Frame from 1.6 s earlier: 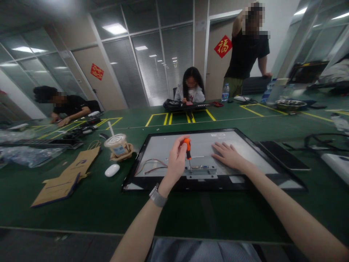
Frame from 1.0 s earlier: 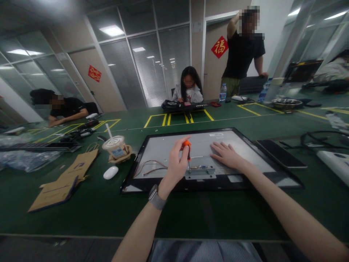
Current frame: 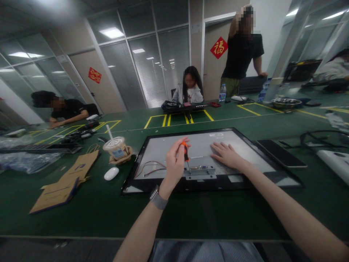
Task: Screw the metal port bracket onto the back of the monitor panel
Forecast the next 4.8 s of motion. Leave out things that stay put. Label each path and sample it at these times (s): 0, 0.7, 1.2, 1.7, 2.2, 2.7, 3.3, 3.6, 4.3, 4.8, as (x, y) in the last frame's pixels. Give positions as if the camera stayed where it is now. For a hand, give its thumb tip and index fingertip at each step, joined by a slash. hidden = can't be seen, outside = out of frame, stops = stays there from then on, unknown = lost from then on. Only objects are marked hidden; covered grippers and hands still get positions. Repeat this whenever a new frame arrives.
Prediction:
left hand: (183, 146)/(188, 139) (185, 147)/(190, 141) (186, 146)/(191, 142) (185, 147)/(191, 143) (189, 148)/(190, 139) stops

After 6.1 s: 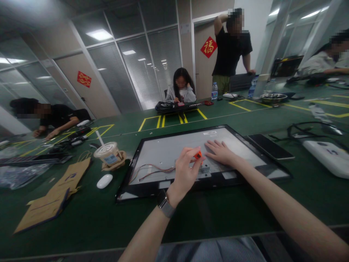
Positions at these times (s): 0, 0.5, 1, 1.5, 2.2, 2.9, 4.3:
orange and black screwdriver: (198, 160) (199, 157) (202, 155) (205, 156) (199, 155) (197, 155) (202, 152)
left hand: (204, 159)/(201, 149) (199, 155)/(200, 143) (205, 148)/(210, 145) (214, 152)/(219, 149) (203, 146)/(208, 139) (200, 143)/(217, 139) (204, 145)/(212, 143)

